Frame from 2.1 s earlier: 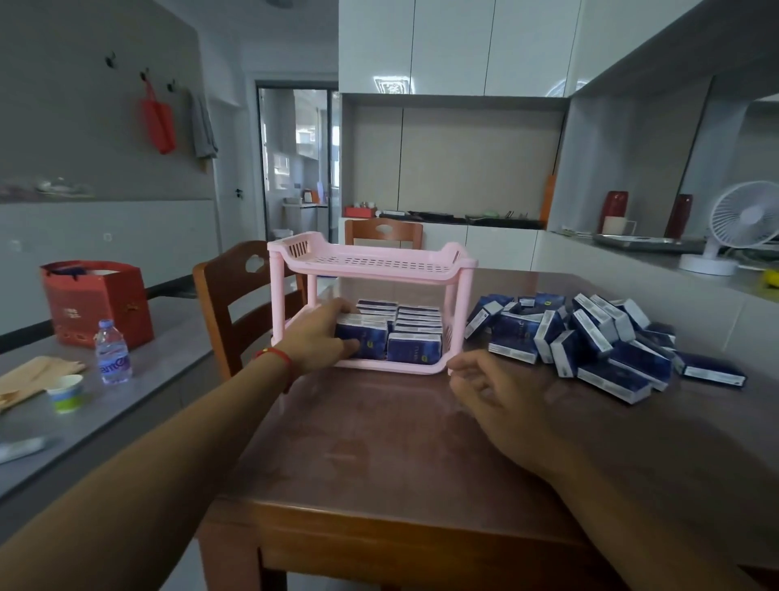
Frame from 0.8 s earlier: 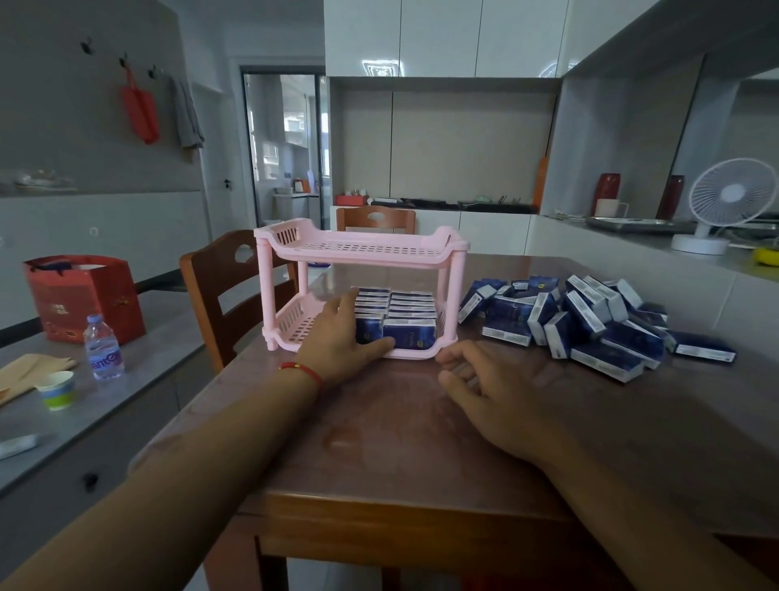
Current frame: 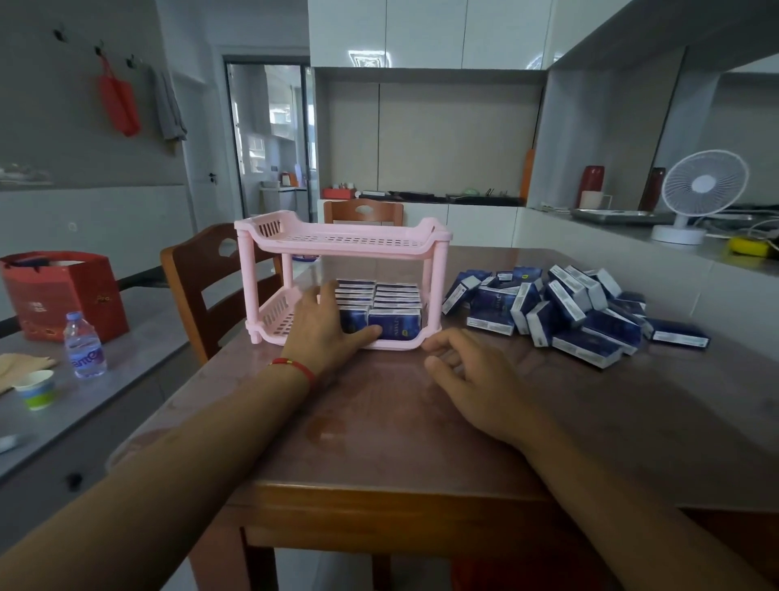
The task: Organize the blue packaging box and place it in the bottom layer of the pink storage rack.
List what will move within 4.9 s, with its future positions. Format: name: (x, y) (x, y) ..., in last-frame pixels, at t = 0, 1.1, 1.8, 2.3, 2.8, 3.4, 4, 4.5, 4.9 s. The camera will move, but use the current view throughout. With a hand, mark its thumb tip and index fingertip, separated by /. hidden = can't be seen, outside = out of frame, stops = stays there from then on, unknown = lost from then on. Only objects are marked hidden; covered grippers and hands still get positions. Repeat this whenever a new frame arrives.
blue packaging box: (585, 349) (548, 355) (529, 355) (523, 350) (526, 352) (346, 299) (291, 279) (289, 284) (300, 292)
blue packaging box: (611, 330) (600, 327) (613, 328) (543, 360) (530, 368) (336, 314) (286, 289) (286, 293) (298, 299)
left hand: (376, 330)/(343, 289) (536, 359)/(537, 333) (519, 356)/(517, 328) (544, 380)/(525, 338) (515, 377)/(518, 328) (261, 295)/(232, 265) (279, 319)/(260, 290) stops
right hand: (428, 356)/(422, 347) (610, 316)/(596, 317) (646, 304)/(639, 336) (554, 335)/(564, 338) (539, 363)/(535, 331) (351, 322)/(360, 293) (296, 297)/(307, 273) (294, 291)/(308, 272) (296, 297)/(317, 277)

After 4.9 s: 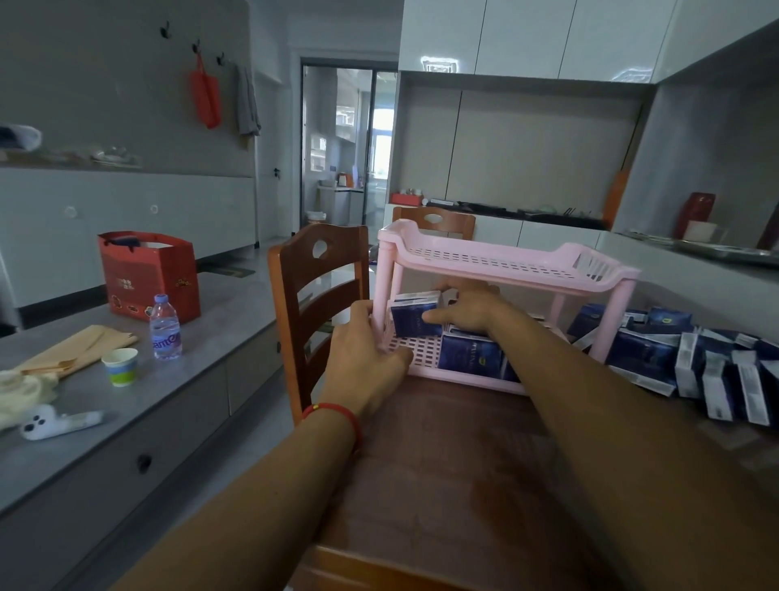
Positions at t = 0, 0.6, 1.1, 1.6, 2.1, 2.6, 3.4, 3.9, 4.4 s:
blue packaging box: hidden hidden hidden hidden outside outside outside (763, 395) (707, 405)
left hand: (413, 344)/(388, 306) (412, 347)/(388, 308) (414, 349)/(386, 306) (412, 351)/(384, 304) (405, 349)/(375, 302) (470, 404)/(457, 318) (535, 423)/(564, 384) (750, 427)/(704, 371) (685, 405)/(676, 373)
right hand: (414, 317)/(430, 294) (422, 324)/(434, 298) (422, 328)/(435, 298) (420, 327)/(434, 297) (480, 392)/(465, 357) (621, 404)/(610, 398) (776, 387)/outside (776, 398)/(743, 348) (734, 408)/(730, 353)

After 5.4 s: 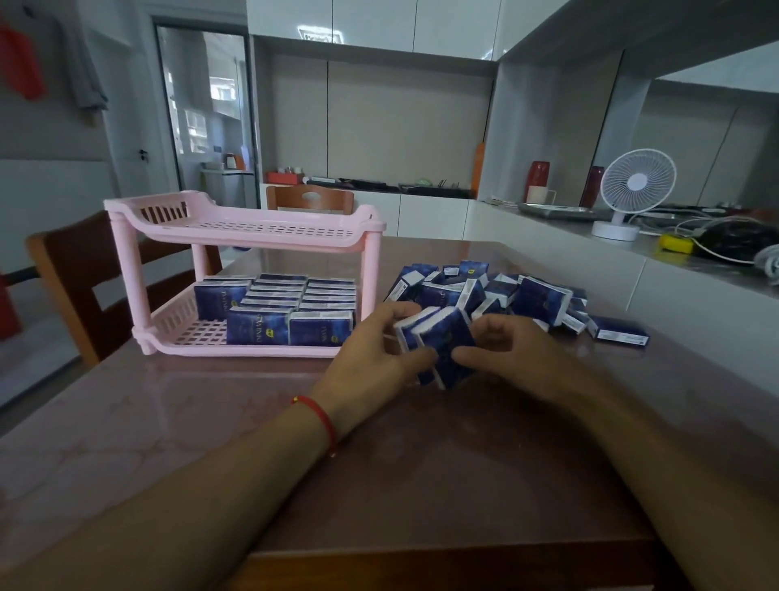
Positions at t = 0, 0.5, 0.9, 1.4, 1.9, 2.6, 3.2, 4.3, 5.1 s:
blue packaging box: (416, 338) (359, 364) (296, 381) (202, 286) (190, 284) (207, 301) (213, 300) stops
blue packaging box: (446, 346) (362, 386) (296, 403) (194, 302) (189, 298) (205, 315) stops
blue packaging box: hidden hidden (485, 323) (485, 323) (485, 323) (485, 323) (485, 323) hidden (517, 315)
left hand: (430, 353)/(422, 313) (376, 398)/(384, 303) (301, 431)/(305, 327) (138, 306)/(106, 288) (140, 312)/(129, 291) (151, 316)/(133, 295) (149, 317)/(129, 296) (141, 324)/(112, 307) (443, 357)/(449, 340)
right hand: (454, 351)/(459, 341) (383, 391)/(371, 316) (317, 410)/(323, 364) (207, 303)/(232, 282) (186, 290)/(219, 263) (200, 324)/(230, 276) (226, 322)/(232, 278) (486, 329)/(482, 315) (518, 317)/(534, 299)

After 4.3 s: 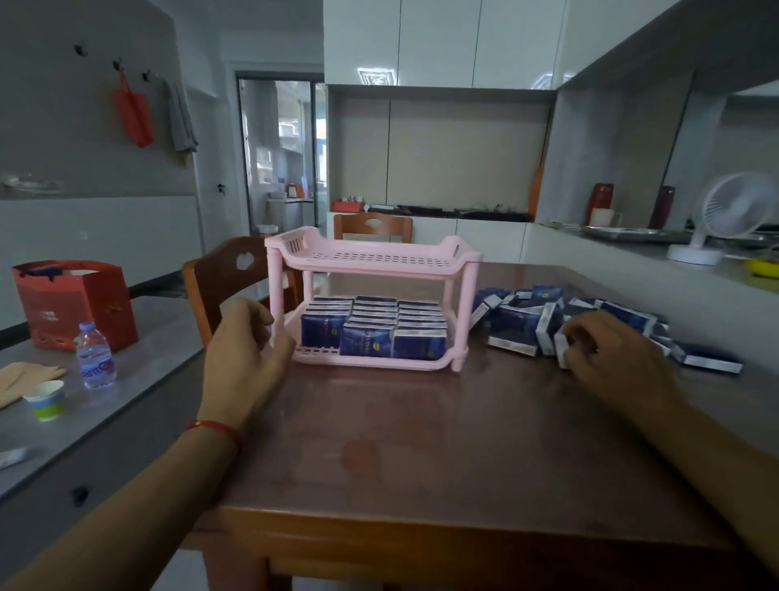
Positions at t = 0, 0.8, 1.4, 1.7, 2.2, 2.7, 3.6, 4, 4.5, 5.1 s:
blue packaging box: hidden (600, 338) (531, 345) (528, 347) (530, 345) (516, 354) (506, 348) (508, 370) (381, 344) (318, 307)
blue packaging box: (549, 328) (549, 328) (549, 328) (556, 320) (579, 316) (570, 310) (522, 373) (506, 386) (376, 363) (312, 322)
left hand: (289, 335)/(272, 321) (532, 374)/(537, 359) (520, 343)/(516, 346) (521, 339)/(513, 341) (553, 365)/(524, 324) (551, 365)/(516, 342) (526, 390)/(518, 351) (502, 407)/(503, 362) (349, 390)/(348, 320) (288, 365)/(262, 327)
right hand: (572, 349)/(568, 337) (601, 340)/(617, 323) (600, 331)/(593, 317) (533, 333)/(545, 299) (579, 311)/(571, 295) (583, 318)/(564, 293) (537, 375)/(514, 333) (528, 391)/(511, 358) (390, 366)/(392, 337) (324, 317)/(329, 292)

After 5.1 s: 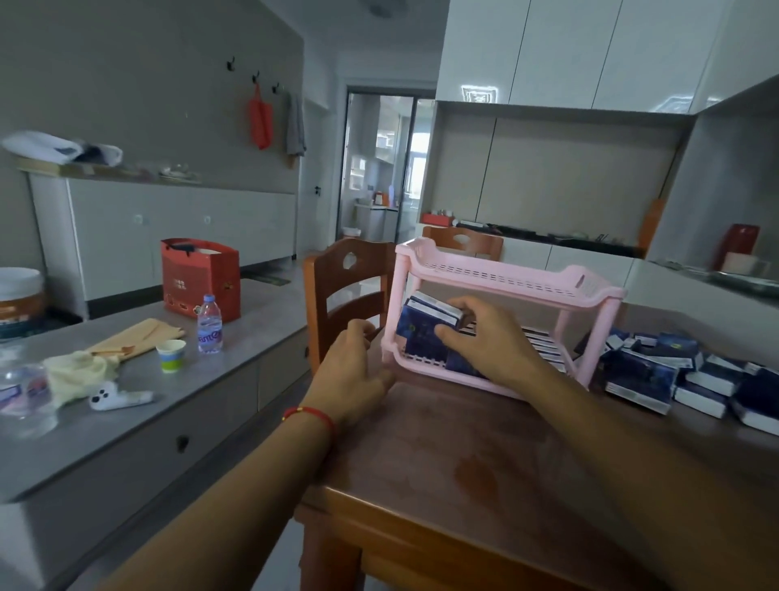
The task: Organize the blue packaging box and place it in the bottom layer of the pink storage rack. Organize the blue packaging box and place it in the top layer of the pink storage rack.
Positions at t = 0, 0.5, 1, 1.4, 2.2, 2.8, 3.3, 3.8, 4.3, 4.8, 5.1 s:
blue packaging box: (425, 331) (426, 345) (420, 348) stops
blue packaging box: (641, 381) (641, 381) (641, 381) (641, 381) (641, 381) (659, 389) (667, 395) (674, 422) (668, 391) (673, 388) (671, 371)
blue packaging box: hidden hidden hidden hidden hidden hidden (693, 363) (676, 370) (733, 399) (705, 403) (704, 388)
left hand: (400, 369)/(379, 328) (401, 372)/(381, 332) (399, 372)/(381, 331) (397, 373)/(378, 331) (618, 446)/(612, 436) (696, 423)/(677, 397) (699, 443)/(684, 365) (710, 444)/(690, 393) (680, 410)/(671, 396) (718, 426)/(690, 373) (715, 384)/(701, 339)
right hand: (440, 328)/(445, 304) (431, 345)/(438, 322) (434, 346)/(425, 320) (431, 345)/(419, 313) (775, 412)/(767, 413) (761, 412)/(768, 398) (703, 353)/(690, 347) (700, 375)/(705, 365) (725, 373)/(701, 359) (703, 380)/(687, 362) (743, 332)/(671, 341)

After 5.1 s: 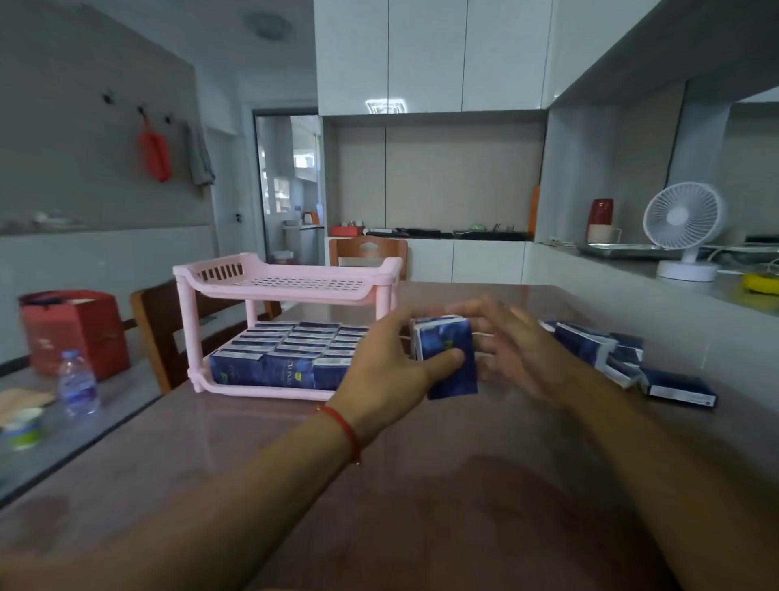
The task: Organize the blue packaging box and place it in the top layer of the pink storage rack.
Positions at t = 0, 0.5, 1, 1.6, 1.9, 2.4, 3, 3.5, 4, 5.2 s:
blue packaging box: (438, 347) (346, 237) (367, 256) (365, 256) (364, 256) hidden hidden hidden hidden hidden
blue packaging box: (448, 358) (346, 245) (368, 261) stops
blue packaging box: (582, 347) (582, 347) (582, 347) (582, 347) (582, 347) (582, 347) (570, 348) (477, 382) (472, 382) (459, 385)
blue packaging box: hidden (617, 366) (617, 366) (617, 366) (617, 366) (617, 366) hidden hidden (603, 355) (468, 402)
left hand: (457, 353)/(447, 313) (351, 249)/(349, 219) (367, 268)/(374, 239) (361, 276)/(371, 246) (361, 279)/(375, 245) (360, 222)/(363, 184) (478, 410)/(494, 376) (486, 404)/(479, 359) (477, 394)/(475, 369) (480, 406)/(469, 358)
right hand: (474, 300)/(446, 318) (449, 324)/(424, 363) (446, 332)/(430, 377) (450, 338)/(430, 381) (452, 336)/(431, 380) (479, 337)/(469, 342) (576, 351)/(588, 332) (488, 336)/(486, 343) (611, 369)/(614, 362) (465, 365)/(471, 365)

